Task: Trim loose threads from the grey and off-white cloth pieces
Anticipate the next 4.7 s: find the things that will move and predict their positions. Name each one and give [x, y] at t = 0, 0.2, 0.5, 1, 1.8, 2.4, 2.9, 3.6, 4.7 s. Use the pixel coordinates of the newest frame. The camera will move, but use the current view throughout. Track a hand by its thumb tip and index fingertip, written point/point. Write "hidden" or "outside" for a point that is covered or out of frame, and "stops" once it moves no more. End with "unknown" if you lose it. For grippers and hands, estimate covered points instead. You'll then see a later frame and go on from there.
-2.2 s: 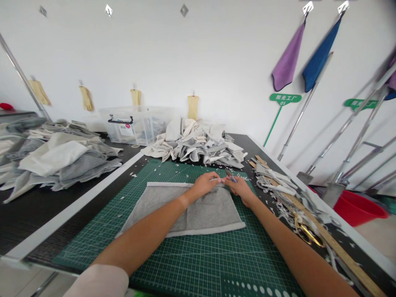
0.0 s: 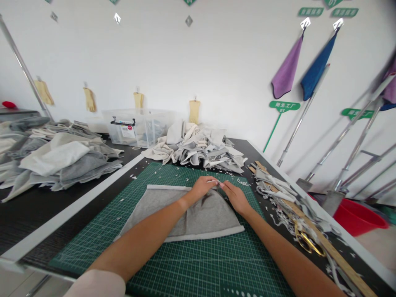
grey rectangular cloth with white edges: [197, 217] [197, 217] [197, 216] [197, 217] [197, 216] [197, 217] [197, 214] [210, 173] [231, 173]
blue-handled thread snips: [223, 186] [223, 185] [223, 185] [223, 185] [224, 186] [229, 185] [235, 179] [276, 149] [342, 136]
left hand: [217, 183]/[220, 183] [219, 182]/[219, 183] [217, 180]/[218, 181] [217, 182]/[219, 183] [218, 183]/[219, 184] [218, 182]/[219, 184] [212, 180]/[214, 178] [175, 152]/[180, 151] [166, 130]/[166, 141]
right hand: [223, 184]/[225, 193] [224, 184]/[226, 193] [224, 184]/[225, 192] [223, 184]/[225, 192] [223, 184]/[225, 192] [222, 183]/[222, 186] [228, 178]/[229, 182] [263, 148]/[264, 152] [316, 137]/[319, 144]

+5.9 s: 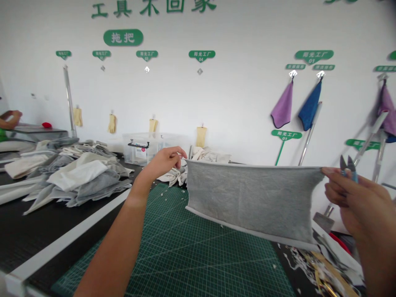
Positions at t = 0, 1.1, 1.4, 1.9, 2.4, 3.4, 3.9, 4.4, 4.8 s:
grey rectangular cloth with white edges: [247, 199] [293, 233] [297, 240] [280, 221] [237, 195] [241, 201] [246, 207] [243, 196] [242, 199]
blue-handled thread snips: [351, 171] [334, 171] [334, 174] [341, 170] [337, 170] [348, 170] [351, 170] [344, 171] [340, 171]
left hand: [181, 158]/[187, 159] [249, 227]/[243, 207] [260, 246]/[253, 223] [218, 199]/[223, 198] [201, 178]/[204, 172] [195, 176]/[202, 171] [199, 174]/[202, 174] [197, 163]/[195, 169] [194, 165]/[194, 171]
right hand: [323, 172]/[333, 177] [310, 171]/[314, 176] [308, 176]/[315, 184] [313, 172]/[320, 178] [312, 172]/[316, 173] [322, 171]/[329, 176] [324, 170]/[335, 179] unknown

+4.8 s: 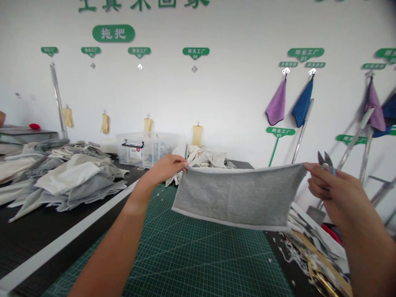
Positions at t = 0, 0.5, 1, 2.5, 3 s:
grey rectangular cloth with white edges: [235, 196] [240, 200] [249, 201] [214, 197] [214, 203]
blue-handled thread snips: [328, 166] [328, 166] [331, 166] [326, 167] [312, 170]
left hand: [188, 164]/[188, 170] [197, 169]/[201, 167] [200, 165]/[199, 169] unknown
right hand: [305, 167]/[312, 172] [307, 168]/[313, 172] [308, 167]/[312, 171] [303, 168]/[302, 173] [292, 172]/[289, 174]

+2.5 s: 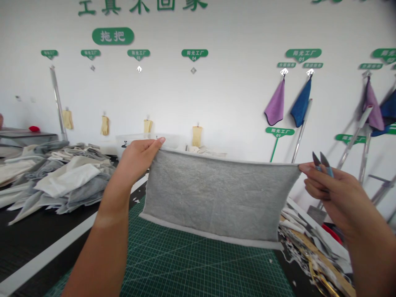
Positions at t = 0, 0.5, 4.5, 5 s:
grey rectangular cloth with white edges: [214, 198] [212, 203] [113, 193] [113, 193]
blue-handled thread snips: [324, 167] [311, 169] [240, 196] [233, 188]
light grey cloth with off-white edges: hidden hidden [161, 168] [178, 180]
right hand: [302, 168]/[302, 173] [291, 172]/[289, 174] [230, 198]/[231, 202] [222, 187]/[220, 185]

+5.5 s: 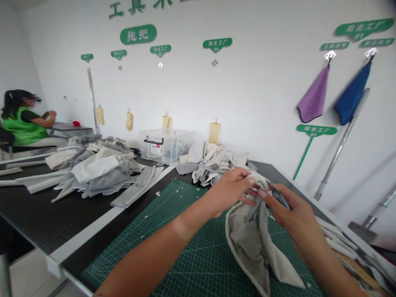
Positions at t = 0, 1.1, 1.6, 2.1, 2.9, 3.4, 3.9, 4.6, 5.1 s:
blue-handled thread snips: [278, 196] [301, 193] [318, 194] outside hidden hidden [283, 220] [261, 212] [237, 210]
light grey cloth with off-white edges: [252, 233] [258, 232] [266, 249] [284, 239] [291, 227] [270, 260] [217, 257] [220, 261] [219, 266]
left hand: [262, 178]/[258, 183] [268, 184]/[267, 187] [295, 222]/[296, 211] [245, 198]/[241, 196] [225, 164]/[222, 148] [199, 182]/[207, 175] [204, 191]/[207, 195] [218, 196]/[217, 199] [224, 201]/[224, 206]
right hand: [261, 193]/[261, 191] [284, 188]/[282, 198] [297, 188]/[293, 200] [377, 178]/[390, 199] unknown

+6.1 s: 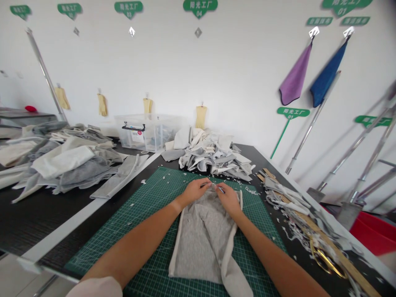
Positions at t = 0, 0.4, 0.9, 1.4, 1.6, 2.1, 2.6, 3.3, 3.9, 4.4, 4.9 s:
blue-handled thread snips: [220, 189] [221, 189] [220, 189] [220, 189] [219, 189] [223, 192] stops
light grey cloth with off-white edges: [204, 236] [203, 237] [204, 236] [204, 237] [204, 237] [206, 243] [208, 248] stops
left hand: [211, 184]/[212, 187] [209, 182]/[210, 187] [209, 182]/[209, 187] [210, 183]/[210, 187] [212, 187]/[214, 187] [215, 187]/[215, 188] [216, 187]/[217, 189] [217, 188]/[217, 189] [218, 190]/[218, 191] stops
right hand: [217, 186]/[215, 189] [217, 186]/[215, 188] [217, 187]/[215, 189] [216, 187]/[215, 190] [216, 188]/[214, 190] [218, 189]/[216, 193] [224, 194]/[222, 196] [224, 194]/[224, 201] stops

